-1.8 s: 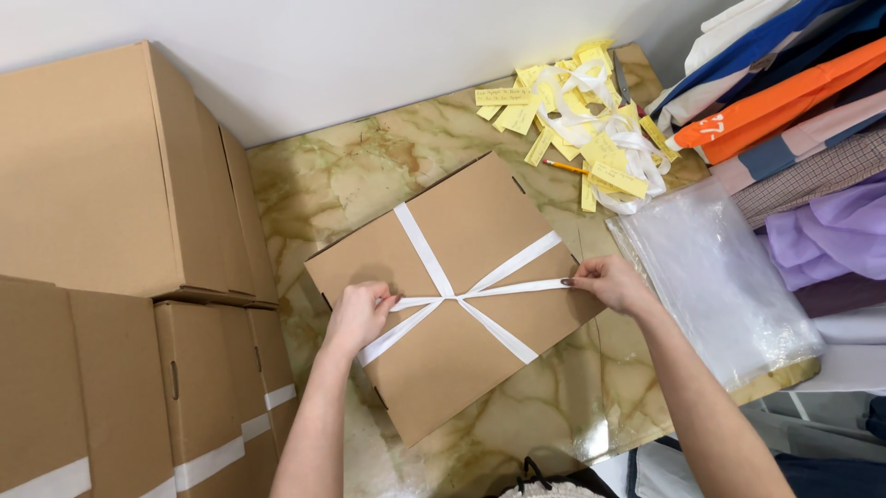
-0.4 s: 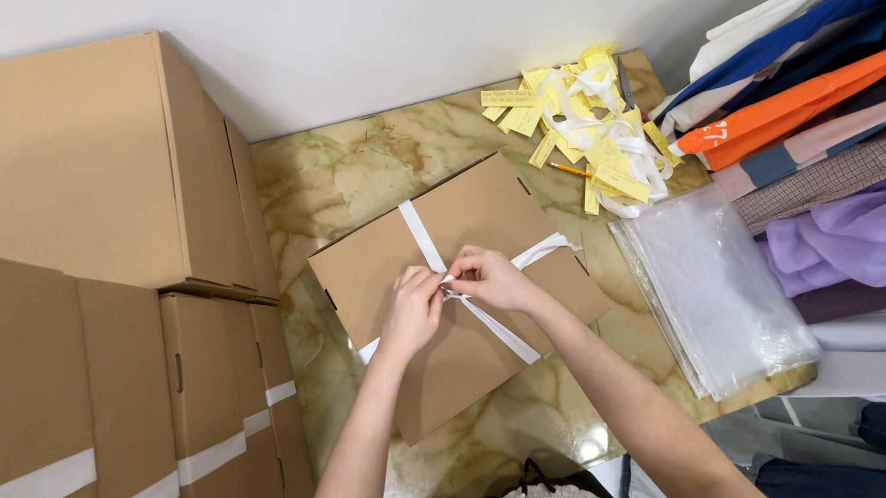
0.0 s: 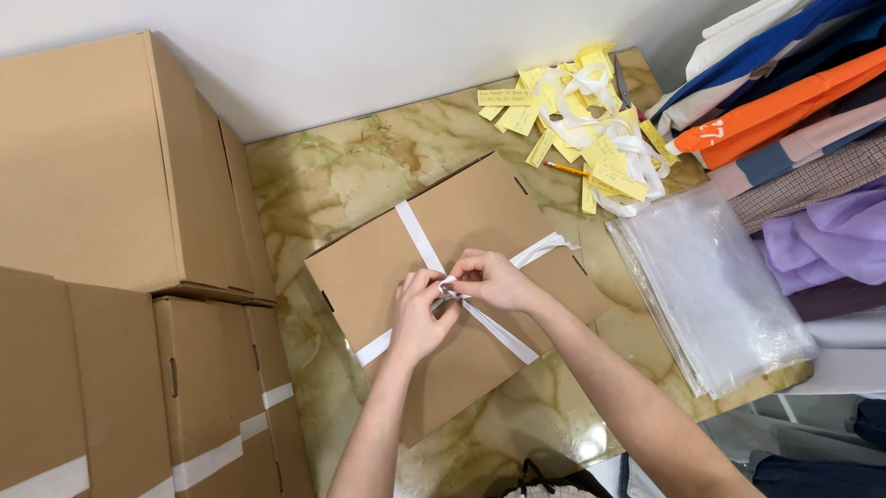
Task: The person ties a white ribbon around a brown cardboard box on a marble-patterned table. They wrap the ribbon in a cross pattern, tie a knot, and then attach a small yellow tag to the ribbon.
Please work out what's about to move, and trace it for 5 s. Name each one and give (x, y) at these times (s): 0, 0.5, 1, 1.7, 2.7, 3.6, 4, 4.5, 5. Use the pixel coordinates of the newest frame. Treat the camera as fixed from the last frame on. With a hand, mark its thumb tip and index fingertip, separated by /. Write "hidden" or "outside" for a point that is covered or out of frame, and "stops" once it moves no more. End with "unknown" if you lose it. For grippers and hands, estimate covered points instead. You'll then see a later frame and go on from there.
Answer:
left hand: (457, 304)/(454, 299) (445, 290)/(446, 303) (421, 292)/(398, 294) (430, 303)/(446, 282) (448, 287)/(446, 311) (452, 292)/(453, 319) (449, 291)/(453, 317) (446, 291)/(454, 315) (438, 288)/(438, 314)
right hand: (453, 291)/(454, 290) (472, 291)/(465, 275) (435, 303)/(440, 301) (446, 302)/(449, 305) (502, 304)/(500, 287) (445, 269)/(444, 266) (468, 277)/(468, 286) (453, 289)/(454, 299) (467, 281)/(462, 289)

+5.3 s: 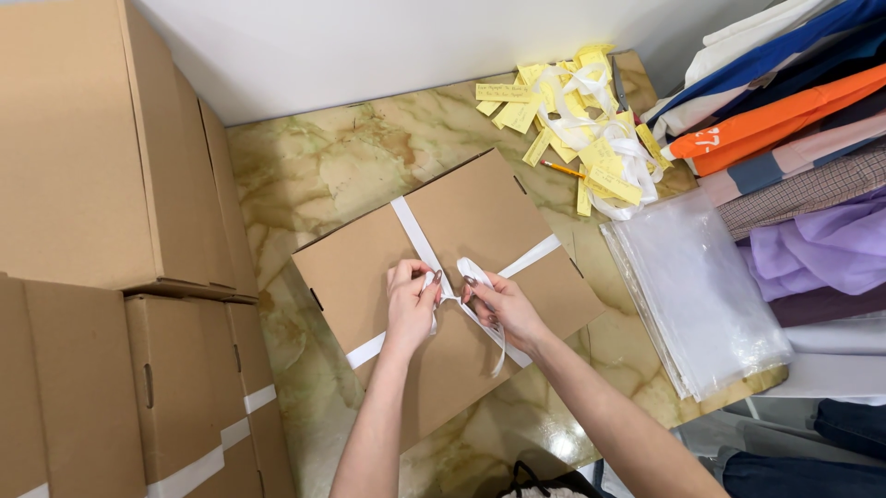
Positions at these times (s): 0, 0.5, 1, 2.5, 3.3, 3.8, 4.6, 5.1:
left hand: (440, 278)/(434, 305) (452, 279)/(470, 289) (447, 289)/(456, 278) (440, 304)/(437, 302) (454, 306)/(453, 306) (449, 300)/(450, 301) (434, 281)/(437, 305) (427, 290)/(428, 299)
right hand: (472, 280)/(466, 290) (456, 280)/(452, 293) (456, 292)/(454, 302) (456, 285)/(451, 287) (452, 282)/(447, 287) (465, 282)/(469, 271) (470, 303)/(475, 305) (489, 299)/(495, 303)

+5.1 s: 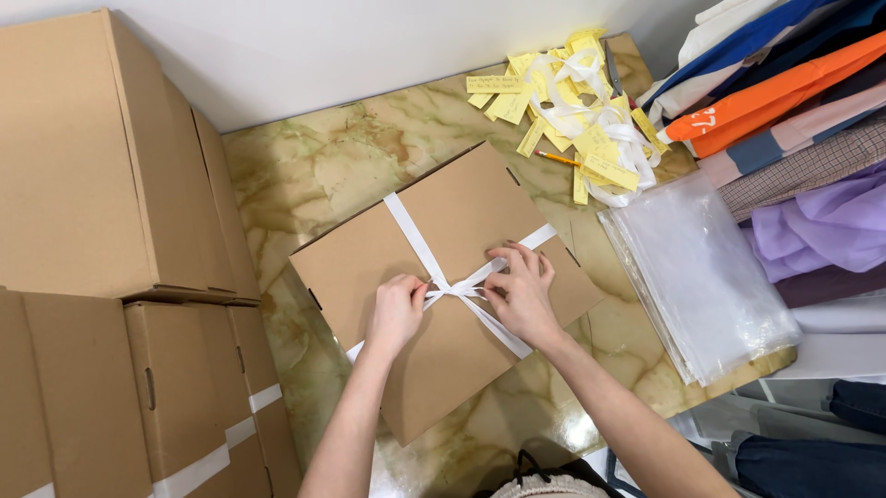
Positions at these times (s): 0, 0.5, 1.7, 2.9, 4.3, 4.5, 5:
brown cardboard box: (443, 286) (443, 286) (452, 335) (453, 318) (459, 329) stops
white ribbon: (451, 290) (455, 289) (453, 331) stops
yellow paper tag: (595, 147) (595, 147) (595, 147) (602, 134) (546, 304) (539, 295) (540, 298)
left hand: (422, 289)/(423, 297) (413, 288)/(408, 277) (380, 413)/(339, 404) (490, 267)/(464, 244) (516, 320)/(508, 311) (508, 324)/(499, 311) (516, 317)/(509, 298)
right hand: (483, 295)/(489, 299) (495, 281)/(500, 274) (590, 373)/(595, 338) (595, 128)/(598, 133) (543, 288)/(542, 291) (541, 280)/(538, 277) (531, 283)/(528, 276)

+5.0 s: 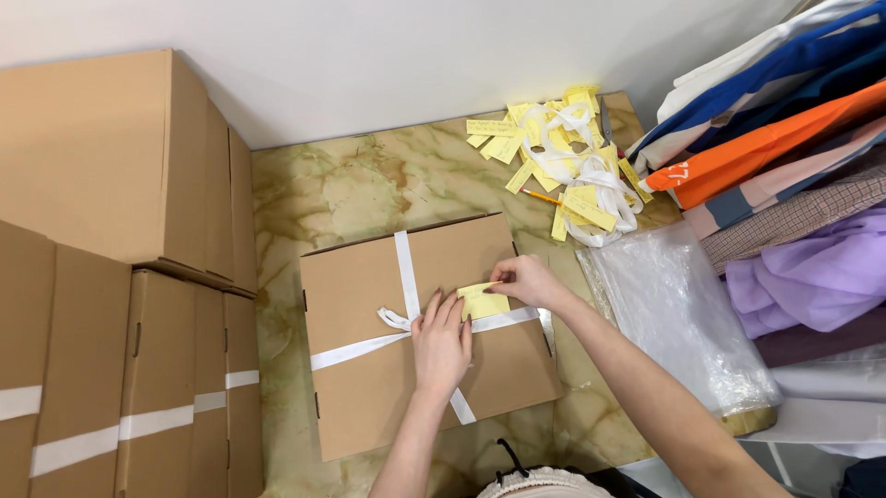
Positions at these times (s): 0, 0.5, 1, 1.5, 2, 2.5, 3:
brown cardboard box: (425, 329) (425, 329) (425, 329) (425, 329) (425, 329) (425, 329) (419, 309)
yellow paper tag: (483, 300) (480, 299) (478, 305) (473, 312) (472, 321) (454, 330) (454, 330)
left hand: (467, 320)/(464, 302) (475, 324)/(469, 302) (471, 331)/(466, 307) (467, 331)/(463, 309) (465, 326)/(463, 310) (342, 396)/(312, 374) (337, 420)/(309, 430)
right hand: (493, 294)/(491, 289) (490, 294)/(489, 289) (490, 305)/(488, 292) (493, 324)/(482, 302) (496, 320)/(489, 304) (548, 353)/(557, 309) (518, 368)/(528, 333)

